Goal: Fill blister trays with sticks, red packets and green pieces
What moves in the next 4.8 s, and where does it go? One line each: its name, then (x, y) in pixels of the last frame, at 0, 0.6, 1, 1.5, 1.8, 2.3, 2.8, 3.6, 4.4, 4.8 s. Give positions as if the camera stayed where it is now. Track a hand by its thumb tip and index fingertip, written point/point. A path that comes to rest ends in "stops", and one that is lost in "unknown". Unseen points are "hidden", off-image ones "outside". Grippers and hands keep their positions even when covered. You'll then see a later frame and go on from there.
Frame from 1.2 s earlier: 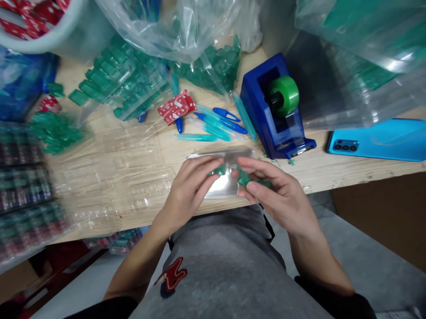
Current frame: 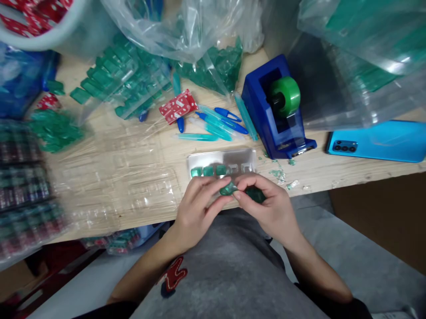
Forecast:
clear blister tray: (222, 172) (222, 172) (222, 172) (222, 172) (222, 172) (222, 172) (222, 172) (219, 180) (204, 191) (190, 220)
green plastic piece: (221, 169) (221, 169) (221, 169) (221, 169) (221, 169) (221, 169) (221, 169) (215, 170) (203, 181) (185, 190)
green plastic piece: (228, 189) (233, 171) (235, 169) hidden hidden hidden (234, 169) (230, 170) (222, 176) (214, 185)
green plastic piece: hidden hidden hidden (257, 185) (251, 181) (249, 169) (248, 169) (244, 174) (238, 176) (235, 176)
green plastic piece: (255, 194) (258, 183) (272, 174) (267, 176) (258, 181) (278, 176) (284, 179) (283, 206) (278, 232) (274, 262)
left hand: (225, 194)/(232, 179) (236, 177)/(237, 168) (233, 175)/(244, 161) (237, 180)/(243, 165) (247, 192)/(257, 172) (251, 175)/(247, 168) (227, 199)/(226, 199) (208, 201)/(212, 207) (193, 193)/(216, 190) (193, 206)/(222, 182)
right hand: (235, 190)/(239, 194) (242, 175)/(239, 178) (261, 175)/(258, 166) (260, 185)/(258, 167) (247, 187)/(248, 158) (275, 181)/(284, 152) (283, 182)/(293, 156) (278, 185)/(267, 178) (245, 217)/(257, 214) (259, 272)/(261, 243)

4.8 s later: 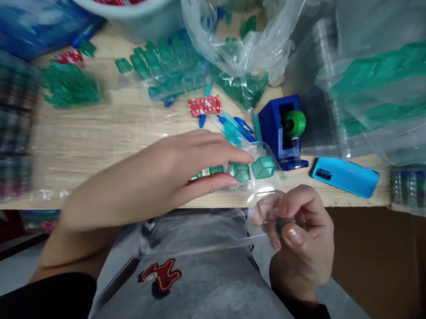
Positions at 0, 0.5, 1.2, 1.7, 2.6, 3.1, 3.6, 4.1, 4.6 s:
clear blister tray: (216, 195) (176, 60) (157, 67) stops
green plastic piece: (286, 228) (260, 202) (236, 181) (223, 188) (208, 173) (203, 168) stops
green plastic piece: hidden hidden hidden hidden hidden hidden hidden (193, 111) (207, 137)
green plastic piece: hidden hidden hidden hidden hidden hidden hidden (208, 122) (215, 157)
left hand: (237, 177)/(255, 167) (157, 48)/(164, 33) (235, 189)/(242, 171) (220, 181)/(230, 179) (200, 175)/(211, 163) (193, 173)/(203, 157) (172, 167)/(185, 158) (176, 134)/(182, 104) (198, 147)/(199, 141)
right hand: (283, 225)/(280, 213) (259, 179)/(254, 160) (290, 170)/(253, 141) (227, 197)/(225, 184) (244, 179)/(240, 169) outside outside (199, 99)/(189, 92) (209, 149)/(202, 112)

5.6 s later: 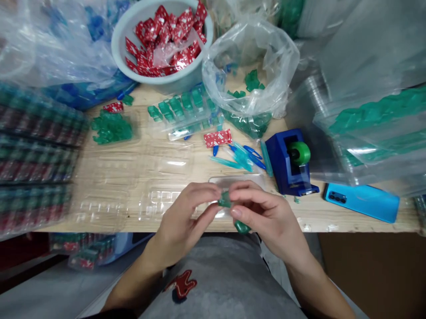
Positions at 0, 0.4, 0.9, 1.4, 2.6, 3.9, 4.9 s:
green plastic piece: (242, 226) (249, 229) (256, 204) hidden (227, 201) (240, 218) (243, 192)
left hand: (216, 208)/(224, 201) (218, 210)/(222, 204) (230, 197)/(227, 189) (243, 215)/(254, 205) (230, 202)/(234, 196) (234, 215)/(241, 210) (207, 202)/(211, 197)
right hand: (226, 211)/(226, 205) (238, 210)/(234, 208) (258, 202)/(252, 190) (249, 215)/(251, 183) (260, 207)/(259, 191) (244, 216)/(246, 209) (238, 196)/(233, 187)

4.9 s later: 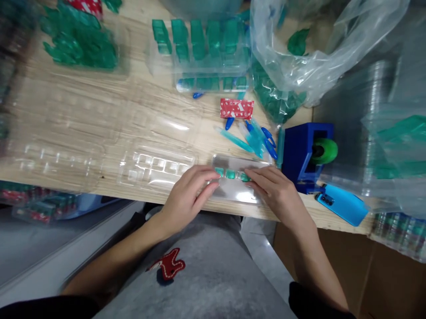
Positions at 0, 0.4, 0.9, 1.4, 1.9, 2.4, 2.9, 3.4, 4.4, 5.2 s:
green plastic piece: hidden hidden hidden hidden (289, 178) (302, 204) (280, 196) (294, 206) (269, 201) (277, 211)
small bunch of green plastic pieces: hidden hidden hidden (348, 23) (273, 175) (265, 190) (252, 193) (251, 206) (236, 201) hidden
left hand: (214, 183)/(220, 179) (225, 183)/(229, 177) (350, 40)/(344, 33) (363, 17)/(367, 2) (283, 177)/(292, 172) (288, 204)/(297, 192) (264, 191)/(291, 187) (268, 199)/(302, 201) (252, 204)/(267, 201) (253, 211)/(268, 222)
right hand: (246, 182)/(242, 171) (240, 179)/(237, 172) (256, 185)/(251, 172) (280, 186)/(279, 172) (284, 181)/(289, 169) (303, 218)/(318, 204) (269, 202)/(286, 192) (305, 199)/(295, 193) (265, 206)/(280, 190) (279, 212)/(288, 199)

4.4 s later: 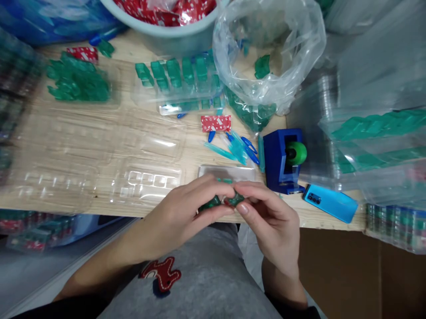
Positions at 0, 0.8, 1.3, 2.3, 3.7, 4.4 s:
green plastic piece: (235, 200) (239, 208) (240, 210) (231, 220) (240, 184) (240, 184)
small bunch of green plastic pieces: (209, 204) hidden hidden hidden (215, 203) (218, 210)
left hand: (225, 205)/(236, 201) (224, 211)/(236, 219) (223, 208)/(246, 202) (222, 224)/(228, 223) (220, 207)/(221, 202) (225, 212)/(226, 205)
right hand: (235, 206)/(237, 188) (243, 209)/(248, 196) (238, 213)/(241, 198) (231, 222)/(235, 215) (226, 210)/(222, 200) (227, 208)/(229, 214)

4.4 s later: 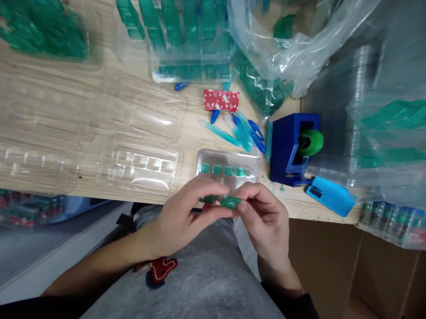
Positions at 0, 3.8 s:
small bunch of green plastic pieces: (222, 201) (243, 213)
left hand: (229, 204)/(232, 196) (224, 215)/(239, 207)
right hand: (232, 199)/(235, 207) (250, 214)/(245, 202)

